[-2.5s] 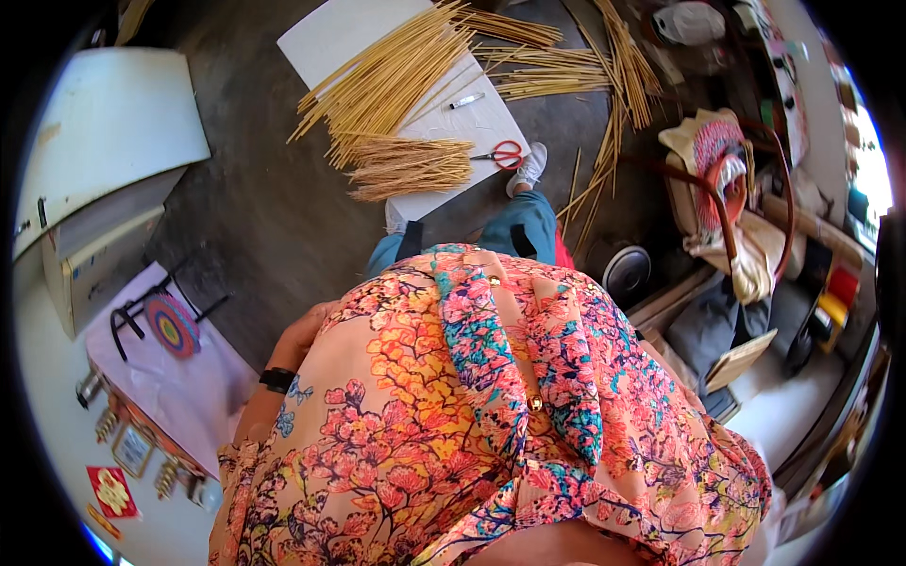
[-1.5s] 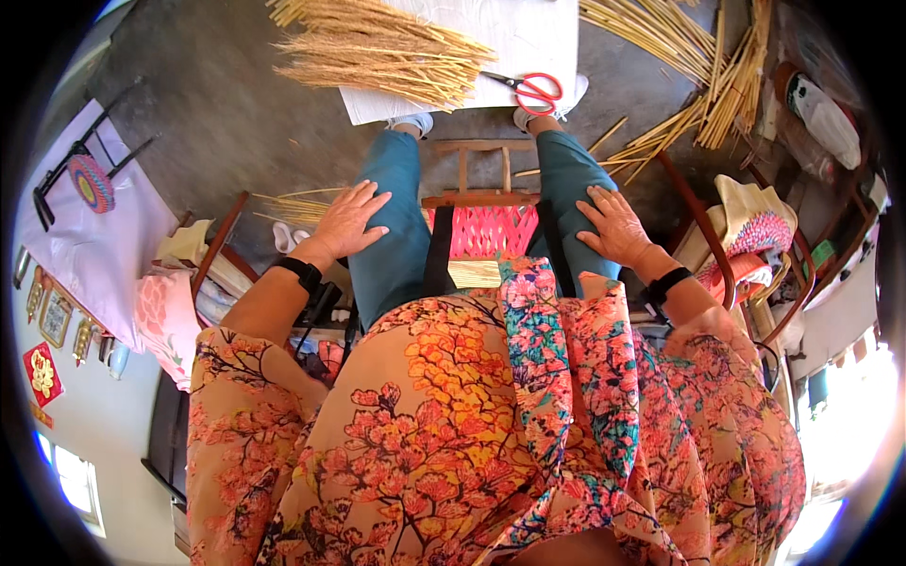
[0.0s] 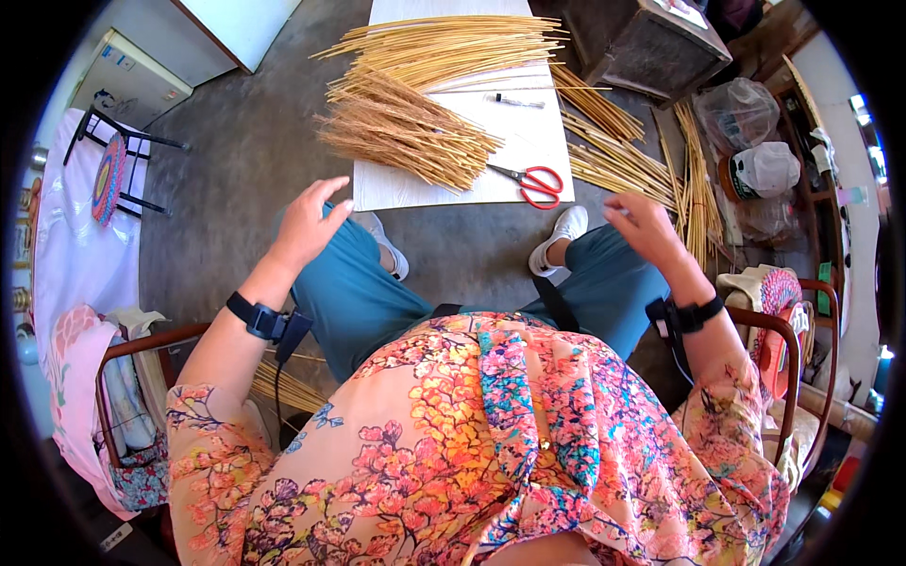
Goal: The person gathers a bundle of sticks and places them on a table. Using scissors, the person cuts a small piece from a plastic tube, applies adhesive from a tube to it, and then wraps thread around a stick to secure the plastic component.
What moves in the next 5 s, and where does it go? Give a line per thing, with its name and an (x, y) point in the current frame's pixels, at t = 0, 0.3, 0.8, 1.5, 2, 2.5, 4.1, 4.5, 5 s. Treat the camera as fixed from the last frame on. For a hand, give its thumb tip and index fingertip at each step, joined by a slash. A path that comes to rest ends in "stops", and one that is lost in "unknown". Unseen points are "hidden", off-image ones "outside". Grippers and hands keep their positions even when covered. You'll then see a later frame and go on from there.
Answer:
bundle of tasseled straw stalks: (411, 130) (411, 130) (411, 130) (383, 172) (376, 160) (375, 162) (362, 157) (350, 155) (349, 158)
single thin straw stick: (484, 91) (484, 91) (484, 91) (484, 91) (484, 91) (484, 91) (502, 98) (507, 89) (507, 89)
left hand: (350, 204)/(345, 184) (396, 173)/(395, 178) (396, 177)/(391, 197) (384, 193)/(387, 199) (382, 189)/(380, 197) (390, 186)/(368, 196) (395, 173)/(334, 189) stops
right hand: (609, 216)/(612, 208) (554, 158)/(559, 150) (451, 122)/(466, 104) (444, 142)/(442, 136) (456, 143)/(459, 139) (451, 146)/(453, 142) (510, 80)/(517, 79) (399, 124)/(408, 122) (439, 124)/(445, 128)

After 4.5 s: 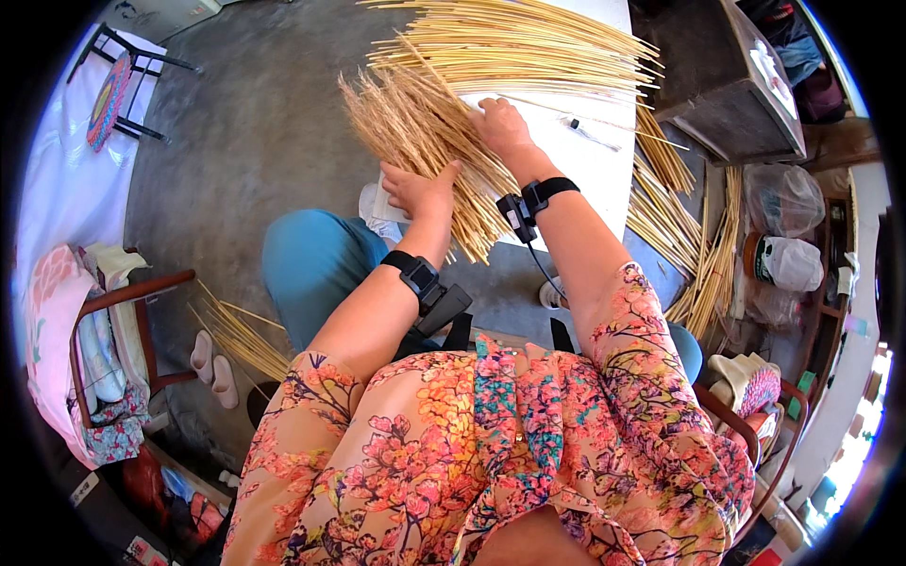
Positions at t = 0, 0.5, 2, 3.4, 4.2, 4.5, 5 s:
bundle of tasseled straw stalks: (425, 144) (436, 150) (470, 110) (681, 320) (610, 357) (582, 397) (563, 393)
left hand: (456, 166)/(380, 162) (456, 163)/(382, 161) (493, 158)/(465, 96) (678, 333)/(667, 309) (731, 257)/(736, 228) (497, 91)/(496, 65) (266, 131)/(264, 107)
right hand: (472, 111)/(481, 111) (516, 125)/(520, 130) (474, 167)/(485, 99) (656, 348)/(662, 309) (596, 375)/(596, 349) (575, 401)/(573, 392) (555, 394)/(561, 403)

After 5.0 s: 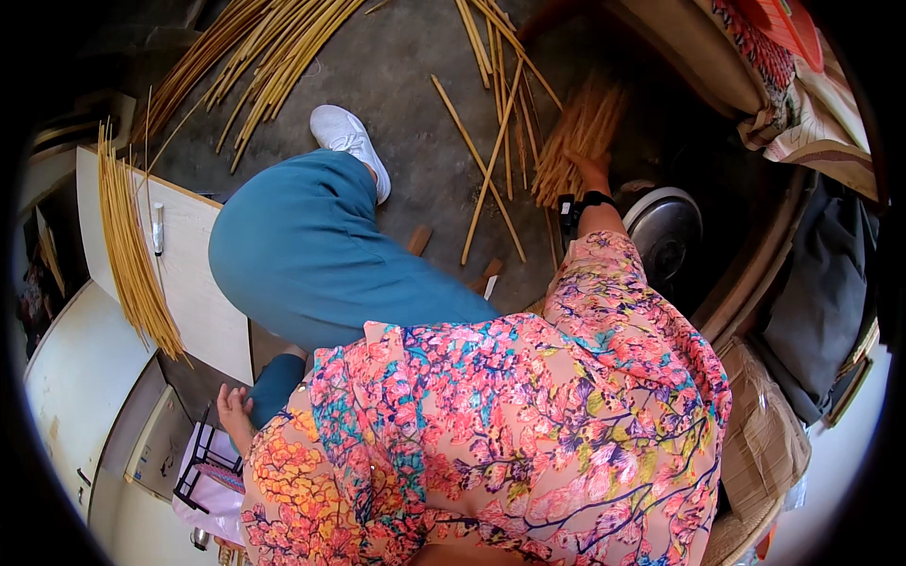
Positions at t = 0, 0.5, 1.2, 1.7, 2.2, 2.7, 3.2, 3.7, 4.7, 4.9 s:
red-handled scissors: hidden hidden (244, 286) (244, 286) (244, 286) (244, 286) (261, 285) (229, 258) (214, 255) (230, 217)
left hand: (233, 391)/(224, 384) (223, 412)/(217, 405) (236, 424)/(231, 418) (244, 429)/(239, 424) (233, 370)/(220, 362) (241, 346)/(214, 342) (225, 332)/(200, 337) (342, 324)/(309, 292) (316, 338)/(309, 334) (254, 375)/(247, 366)
right hand: (570, 151)/(592, 144) (522, 148)/(530, 144) (571, 163)/(574, 169) (541, 160)/(540, 159) (525, 51)/(533, 63) (151, 303)/(141, 281) (274, 264)/(258, 266) (223, 241)/(217, 225) (187, 233)/(194, 202) (203, 201)/(217, 173)

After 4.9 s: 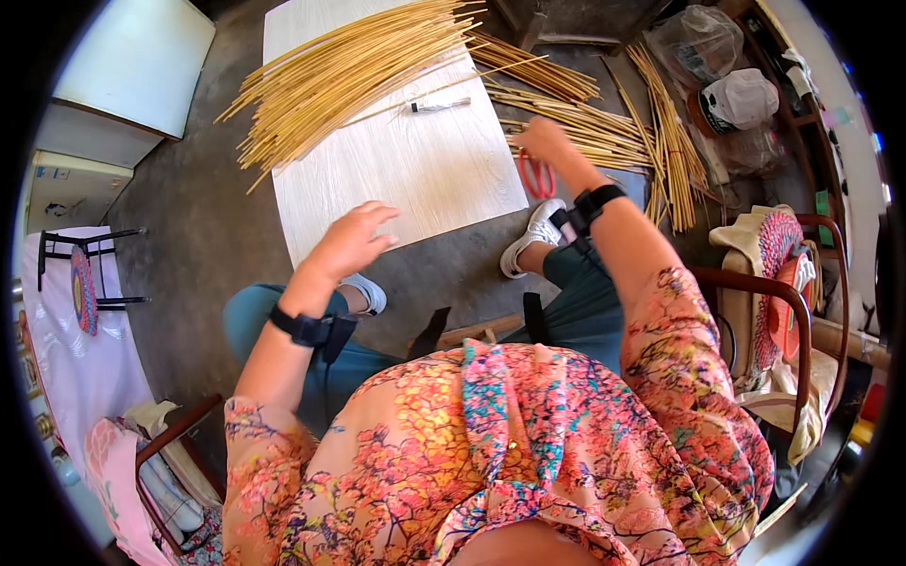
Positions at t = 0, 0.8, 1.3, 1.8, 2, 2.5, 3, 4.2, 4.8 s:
red-handled scissors: (532, 170) (419, 193) (376, 216) (371, 207) (372, 204) (359, 215) stops
thin white thread: hidden hidden (407, 118) (406, 117) (406, 117) (405, 115) (444, 110) (442, 174) (458, 170)
left hand: (394, 241)/(393, 229) (411, 195)/(415, 183) (371, 217)/(368, 204) (371, 213)/(349, 200) (370, 208)/(347, 193) (350, 192)/(337, 173) (425, 159)/(417, 127) (347, 206)/(363, 211) (294, 249)/(309, 248)
right hand: (513, 138)/(531, 143) (390, 175)/(409, 172) (434, 104)/(430, 103) (410, 120)/(412, 122) (411, 119)/(414, 120) (412, 104)/(415, 110) (455, 102)/(450, 103) (476, 127)/(475, 138) (497, 137)/(494, 140)

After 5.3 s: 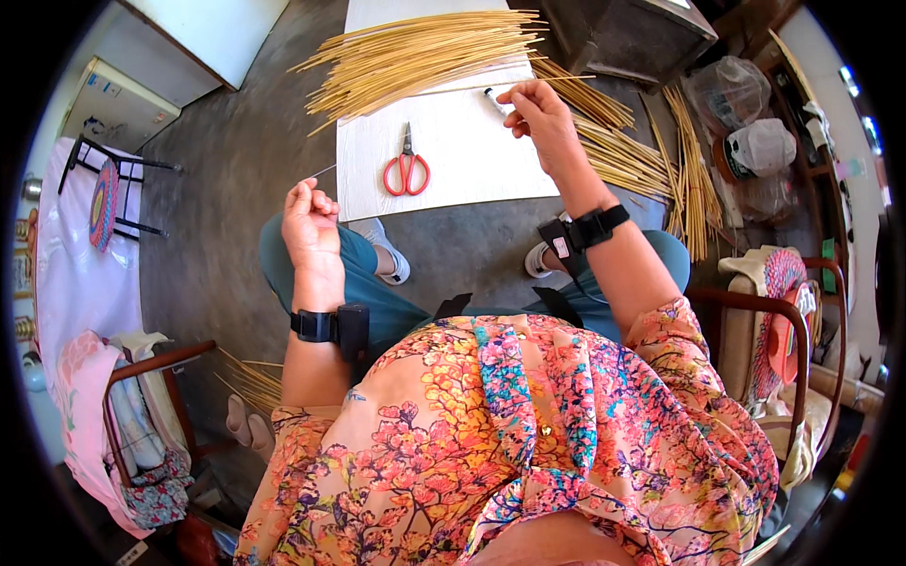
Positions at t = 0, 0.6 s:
thin white thread: (326, 170) (367, 131)
left hand: (300, 183)/(310, 182) (326, 200)/(327, 199)
right hand: (516, 95)/(512, 96) (411, 34)/(406, 41)

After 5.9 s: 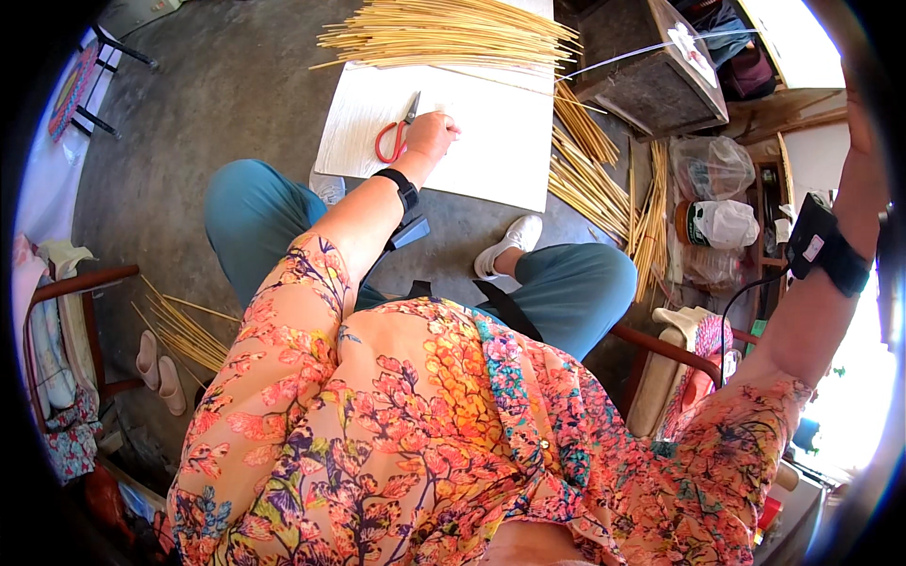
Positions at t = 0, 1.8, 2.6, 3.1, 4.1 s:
thin white thread: (623, 57) (606, 44) (608, 61) (632, 88) (415, 96)
left hand: (459, 136)/(457, 133) (459, 128)/(457, 124) (459, 136)/(462, 134) (439, 98)/(442, 98) (391, 79)/(396, 80)

